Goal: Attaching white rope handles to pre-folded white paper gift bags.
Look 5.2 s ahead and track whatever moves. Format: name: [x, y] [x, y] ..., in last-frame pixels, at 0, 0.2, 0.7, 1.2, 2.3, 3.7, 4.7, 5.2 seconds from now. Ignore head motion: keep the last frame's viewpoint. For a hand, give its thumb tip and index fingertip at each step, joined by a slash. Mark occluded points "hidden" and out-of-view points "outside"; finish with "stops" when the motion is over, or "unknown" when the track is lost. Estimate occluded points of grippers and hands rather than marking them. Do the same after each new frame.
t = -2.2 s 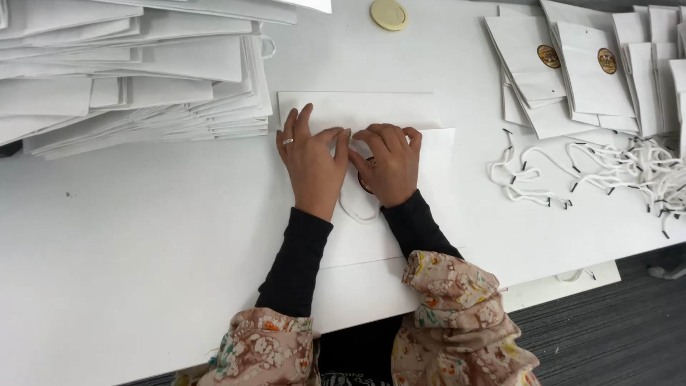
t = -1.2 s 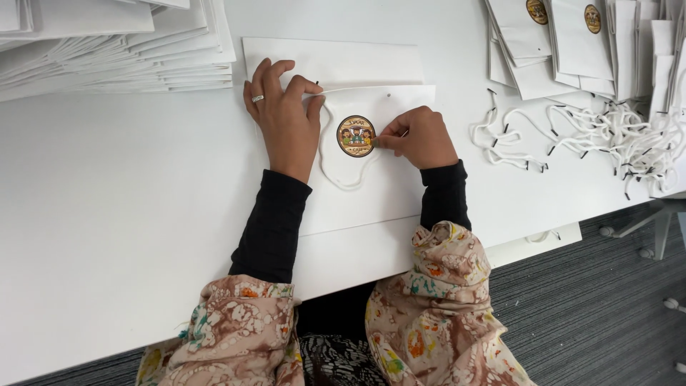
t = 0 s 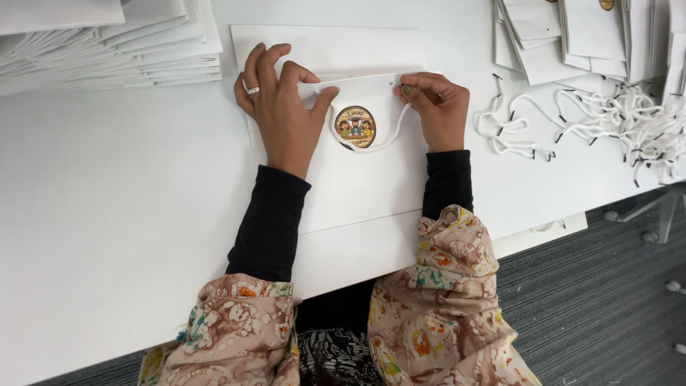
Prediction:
left hand: [334, 89]/[312, 86] [334, 91]/[312, 89] [333, 89]/[310, 88] [340, 84]/[312, 93] [328, 74]/[313, 105] [326, 74]/[312, 112] [342, 101]/[315, 80] [343, 120]/[323, 80]
right hand: [409, 88]/[404, 79] [403, 89]/[403, 81] [403, 92]/[407, 87] [393, 91]/[398, 88] [402, 89]/[405, 86] [395, 104]/[402, 84] [394, 100]/[405, 82] [389, 109]/[395, 79]

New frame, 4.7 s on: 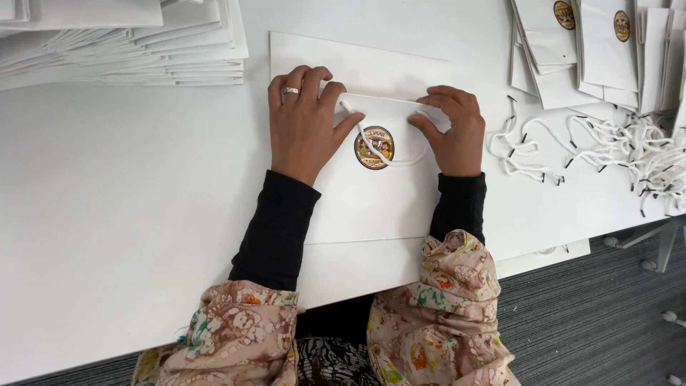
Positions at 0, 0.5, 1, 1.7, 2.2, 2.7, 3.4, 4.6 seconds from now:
white paper gift bag with round logo: [367, 169] [365, 173] [369, 155] [371, 142] [371, 146] [392, 148] stops
white rope handle with black tips: [493, 137] [493, 137] [493, 137] [493, 137] [493, 137] [493, 137] [519, 108] outside
left hand: [360, 115]/[336, 93] [360, 134]/[344, 94] [351, 102]/[353, 107] [358, 91]/[344, 68] [331, 93]/[343, 67] [357, 98]/[360, 99] [362, 97]/[362, 98] [365, 96]/[365, 95]
right hand: [411, 118]/[423, 101] [406, 126]/[414, 97] [403, 118]/[423, 110] [414, 109]/[421, 110] [413, 110]/[424, 113] [424, 122]/[455, 103] [521, 111]/[521, 113] outside

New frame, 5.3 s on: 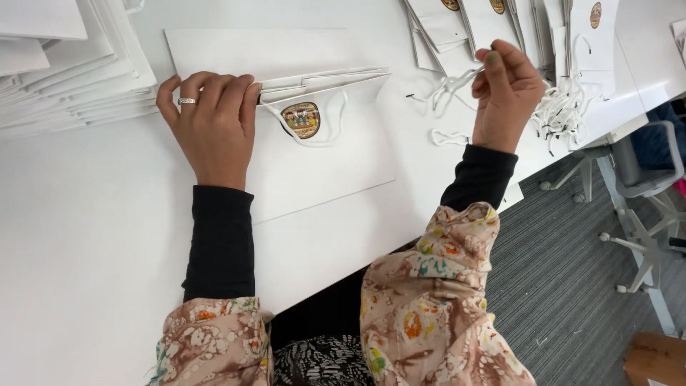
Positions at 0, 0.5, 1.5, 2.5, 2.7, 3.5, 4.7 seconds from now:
white paper gift bag with round logo: [298, 145] [287, 158] stops
white rope handle with black tips: [452, 86] [328, 116] [305, 129] [286, 134] [284, 126] [290, 136] [280, 129]
white rope handle with black tips: [445, 99] [422, 103] [367, 115] [433, 97] [434, 107] [426, 120] [412, 121]
left hand: [253, 85]/[246, 90] [330, 134]/[308, 109] [271, 108]/[274, 101] [230, 97]/[233, 99] [225, 97]/[229, 99] [249, 104]/[254, 108] [280, 117]/[274, 113]
right hand: [493, 53]/[495, 45] [333, 105]/[327, 101] [297, 133]/[292, 120] [473, 95]/[478, 83] [476, 97]/[502, 88] [423, 86]/[447, 75] [288, 114]/[272, 105]

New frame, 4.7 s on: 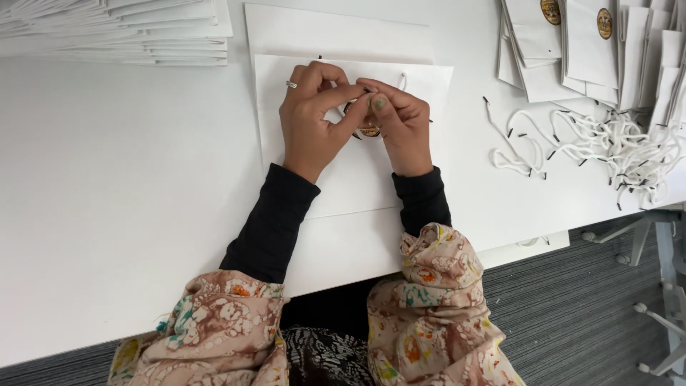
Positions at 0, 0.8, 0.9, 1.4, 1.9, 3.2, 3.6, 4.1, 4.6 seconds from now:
white paper gift bag with round logo: [354, 137] [351, 135] [348, 134] [355, 135] [356, 136] [362, 136] [358, 141] [362, 145] [371, 138]
white rope handle with black tips: [359, 109] [462, 94] [481, 92] [465, 61] [450, 103] [429, 75] [424, 81] [418, 80] [434, 68]
left hand: [368, 97]/[363, 91] [347, 82]/[312, 34] [324, 82]/[306, 36] [310, 92]/[315, 38] [315, 75]/[329, 69] [323, 55]/[320, 53] [319, 81]/[326, 69] [334, 77]/[331, 76] [344, 72]/[339, 79]
right hand: [376, 95]/[360, 83] [543, 82]/[534, 76] [564, 94]/[552, 91] [463, 68]/[459, 70] [434, 71]/[434, 75] [365, 99]/[372, 102] [361, 114]/[366, 115] [437, 90]/[440, 101] [450, 12]/[453, 12]

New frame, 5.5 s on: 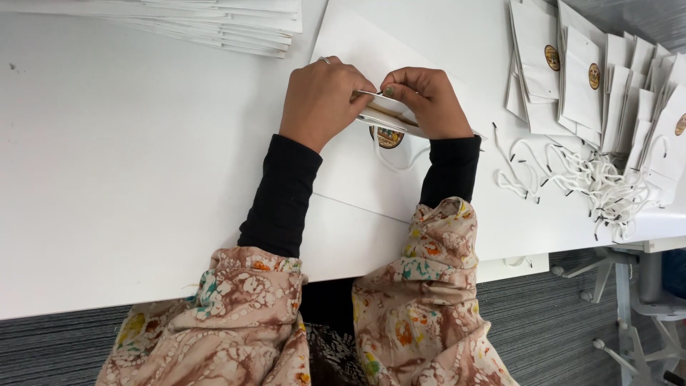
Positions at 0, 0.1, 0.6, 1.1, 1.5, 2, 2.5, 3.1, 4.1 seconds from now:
white rope handle with black tips: [384, 91] [384, 91] [375, 95] [372, 101] [457, 123] [458, 121] [458, 122] [455, 120] [452, 105]
left hand: [368, 93]/[368, 92] [367, 92]/[369, 92] [363, 91]/[369, 90] [358, 89]/[359, 94] [363, 103]/[361, 95] [364, 96]/[358, 97] [363, 98]/[354, 101] [368, 91]/[367, 84] [364, 98]/[358, 99]
right hand: [388, 88]/[383, 91] [387, 87]/[382, 93] [381, 88]/[375, 93] [387, 102]/[376, 91] [391, 89]/[381, 85] [385, 90]/[377, 85] [385, 90]/[377, 85] [378, 96]/[376, 92] [546, 115]/[545, 103]

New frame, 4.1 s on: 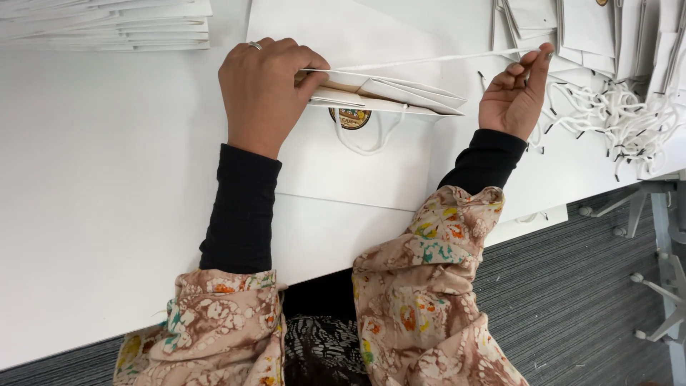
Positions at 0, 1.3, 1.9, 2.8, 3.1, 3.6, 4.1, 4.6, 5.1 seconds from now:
white paper gift bag with round logo: [348, 137] [345, 155] [342, 161] [332, 147] stops
white rope handle with black tips: [439, 59] [402, 75] [400, 77] [373, 61] [379, 62] [379, 77] [381, 79] [388, 69] [387, 69]
left hand: [325, 70]/[317, 72] [340, 80]/[349, 89] [346, 85]/[350, 94] [354, 98]/[354, 98] [356, 99]/[354, 101] [357, 99]/[355, 102] [362, 100]/[361, 101] [366, 108]/[364, 93] [375, 105]/[369, 96]
right hand: [550, 56]/[549, 42] [420, 92]/[417, 79] [399, 104]/[400, 94] [413, 59]/[404, 46] [420, 59]/[410, 48] [406, 81]/[403, 70] [394, 90]/[395, 83] [399, 101]/[396, 92] [400, 105]/[396, 93]

